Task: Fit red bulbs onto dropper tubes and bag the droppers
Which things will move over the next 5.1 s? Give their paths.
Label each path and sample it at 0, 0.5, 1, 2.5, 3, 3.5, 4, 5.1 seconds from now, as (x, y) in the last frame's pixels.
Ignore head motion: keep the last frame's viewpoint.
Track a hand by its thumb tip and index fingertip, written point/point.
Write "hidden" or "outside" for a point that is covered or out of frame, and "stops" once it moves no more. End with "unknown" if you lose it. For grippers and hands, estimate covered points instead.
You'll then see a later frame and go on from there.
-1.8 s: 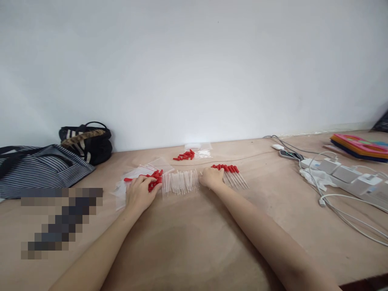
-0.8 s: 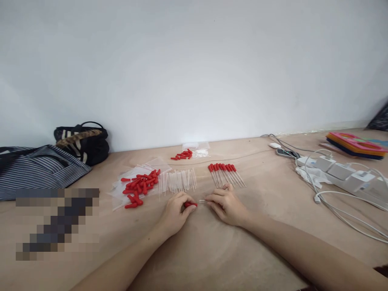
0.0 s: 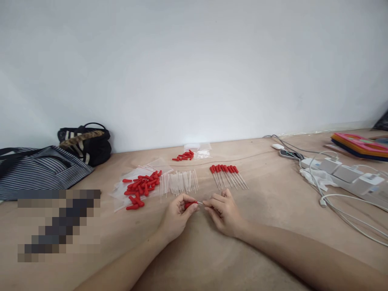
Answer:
red rubber bulb: (190, 205) (192, 207) (193, 210) (208, 167) stops
clear dropper tube: (202, 203) (205, 207) (203, 209) hidden hidden (212, 179) stops
red rubber bulb: hidden hidden hidden (146, 191) (145, 186) (173, 191) (189, 201) (190, 208)
clear dropper tube: hidden hidden hidden hidden (197, 184) (208, 179) (202, 197) (203, 207)
left hand: (199, 205)/(194, 205) (201, 209)/(197, 207) (201, 212)/(199, 212) (152, 191)/(149, 189) (149, 185)/(150, 180) (174, 193)/(174, 192) (193, 204)/(196, 201) (197, 212)/(197, 206)
right hand: (208, 207)/(203, 208) (210, 207)/(202, 207) (209, 209)/(201, 212) (201, 176)/(204, 178) (197, 179)/(199, 178) (214, 183)/(211, 184) (211, 201)/(203, 200) (210, 209)/(204, 210)

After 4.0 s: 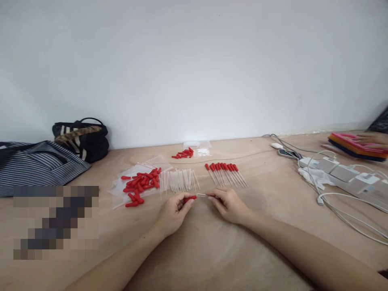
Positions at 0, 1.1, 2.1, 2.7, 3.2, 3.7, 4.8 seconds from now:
red rubber bulb: (190, 198) (192, 206) (243, 170) (241, 167) stops
clear dropper tube: (203, 195) (204, 205) hidden (246, 177) stops
red rubber bulb: hidden hidden hidden hidden hidden (154, 180) (183, 197)
clear dropper tube: hidden hidden hidden hidden hidden (194, 180) (199, 195)
red rubber bulb: (132, 205) (132, 205) (132, 205) hidden hidden (128, 207) (112, 228)
left hand: (194, 202)/(196, 199) (198, 210)/(198, 204) (165, 187)/(163, 183) (155, 187)/(154, 184) (160, 184)/(157, 184) (158, 181)/(158, 175) (187, 201)/(190, 198)
right hand: (212, 199)/(204, 198) (210, 207)/(205, 208) (238, 170)/(236, 173) (246, 172)/(246, 176) (234, 169)/(234, 171) (196, 180)/(195, 175) (207, 198)/(200, 196)

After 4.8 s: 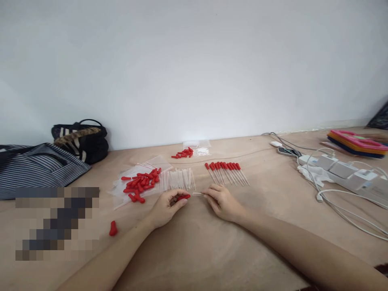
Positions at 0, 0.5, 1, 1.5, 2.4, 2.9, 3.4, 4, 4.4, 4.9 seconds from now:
red rubber bulb: (183, 196) (184, 198) (186, 202) (187, 204) (225, 164) hidden hidden hidden hidden hidden
clear dropper tube: (199, 194) (196, 197) (199, 202) (199, 203) (226, 174) hidden hidden hidden hidden hidden
red rubber bulb: (113, 229) (104, 234) (104, 234) (104, 234) (104, 234) (99, 237) (114, 225) (193, 201) (193, 202) (192, 196)
clear dropper tube: hidden hidden hidden hidden hidden hidden (193, 180) (212, 178) (214, 179) (207, 194)
left hand: (187, 201)/(190, 197) (190, 198)/(191, 196) (194, 205)/(195, 201) (196, 206)/(197, 203) (121, 221)/(118, 213) (109, 223)/(111, 216) (105, 230)/(115, 223) (197, 205)/(194, 205) (192, 204)/(199, 203) (196, 201)/(190, 196)
right hand: (207, 197)/(200, 195) (203, 203)/(198, 202) (208, 203)/(200, 204) (205, 204)/(198, 205) (226, 168)/(223, 170) (211, 171)/(210, 171) (194, 182)/(194, 176) (220, 182)/(215, 184) (220, 185)/(213, 184) (212, 197)/(205, 196)

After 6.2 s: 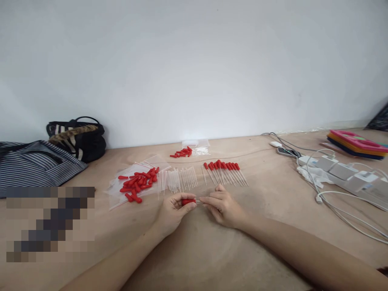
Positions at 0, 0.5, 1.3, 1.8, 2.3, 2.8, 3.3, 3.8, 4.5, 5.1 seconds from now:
red rubber bulb: (189, 201) (189, 203) (226, 167) hidden hidden hidden hidden hidden hidden hidden
clear dropper tube: (201, 201) (200, 203) (229, 177) hidden hidden hidden hidden hidden hidden hidden
red rubber bulb: hidden hidden hidden hidden (143, 186) (156, 182) (190, 199) (189, 198) (189, 204) (189, 205)
clear dropper tube: hidden hidden hidden hidden (197, 177) (214, 181) (204, 195) (200, 198) (200, 204) (201, 205)
left hand: (196, 205)/(194, 199) (197, 206)/(195, 197) (186, 201)/(187, 195) (182, 196)/(182, 197) (148, 186)/(146, 183) (157, 184)/(158, 184) (192, 201)/(195, 199) (193, 201)/(196, 197) (195, 207)/(195, 198) (195, 208)/(195, 198)
right hand: (207, 205)/(198, 203) (204, 204)/(196, 204) (225, 169)/(223, 170) (208, 169)/(210, 172) (194, 168)/(198, 173) (219, 183)/(218, 186) (212, 200)/(203, 197) (208, 204)/(200, 202) (211, 206)/(196, 203) (206, 206)/(197, 205)

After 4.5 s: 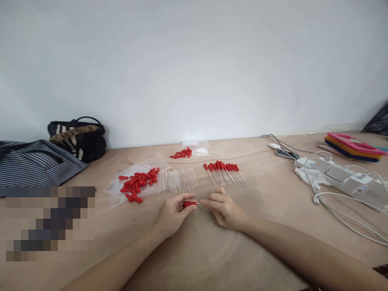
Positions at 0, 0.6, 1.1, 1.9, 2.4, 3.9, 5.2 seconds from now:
red rubber bulb: (189, 204) (189, 204) (202, 168) hidden hidden (202, 168) (202, 168)
clear dropper tube: (201, 204) (201, 204) (209, 176) hidden hidden (210, 179) (210, 179)
red rubber bulb: hidden hidden hidden (143, 185) (143, 182) (187, 200) (185, 205)
clear dropper tube: hidden hidden hidden (194, 181) (196, 170) (200, 200) (198, 203)
left hand: (195, 207)/(195, 198) (195, 208)/(196, 198) (173, 189)/(171, 182) (150, 185)/(146, 183) (147, 180)/(143, 180) (192, 202)/(191, 201) (194, 206)/(192, 198)
right hand: (211, 206)/(196, 203) (206, 206)/(197, 205) (210, 176)/(206, 174) (195, 177)/(197, 176) (198, 173)/(200, 176) (208, 203)/(200, 201) (205, 204)/(195, 205)

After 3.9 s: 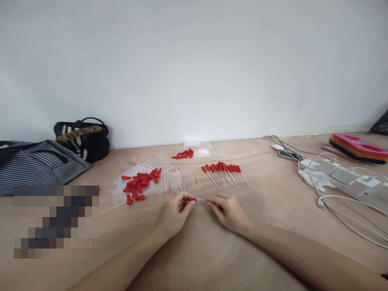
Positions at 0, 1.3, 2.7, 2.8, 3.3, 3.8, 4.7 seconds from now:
red rubber bulb: (190, 200) (188, 205) (204, 168) (202, 169) stops
clear dropper tube: (202, 200) (200, 204) (208, 176) (207, 177) hidden hidden (207, 180)
red rubber bulb: hidden hidden hidden hidden (151, 181) (163, 179) (189, 200)
clear dropper tube: hidden hidden hidden hidden hidden (196, 181) (203, 199)
left hand: (194, 202)/(194, 202) (196, 207)/(195, 199) (161, 186)/(160, 182) (156, 185)/(154, 181) (158, 180)/(154, 179) (163, 182)/(161, 181) (193, 201)/(194, 202)
right hand: (211, 204)/(202, 201) (207, 205)/(198, 206) (207, 175)/(207, 174) (206, 176)/(207, 174) (199, 173)/(202, 175) (198, 178)/(200, 176) (211, 201)/(206, 205)

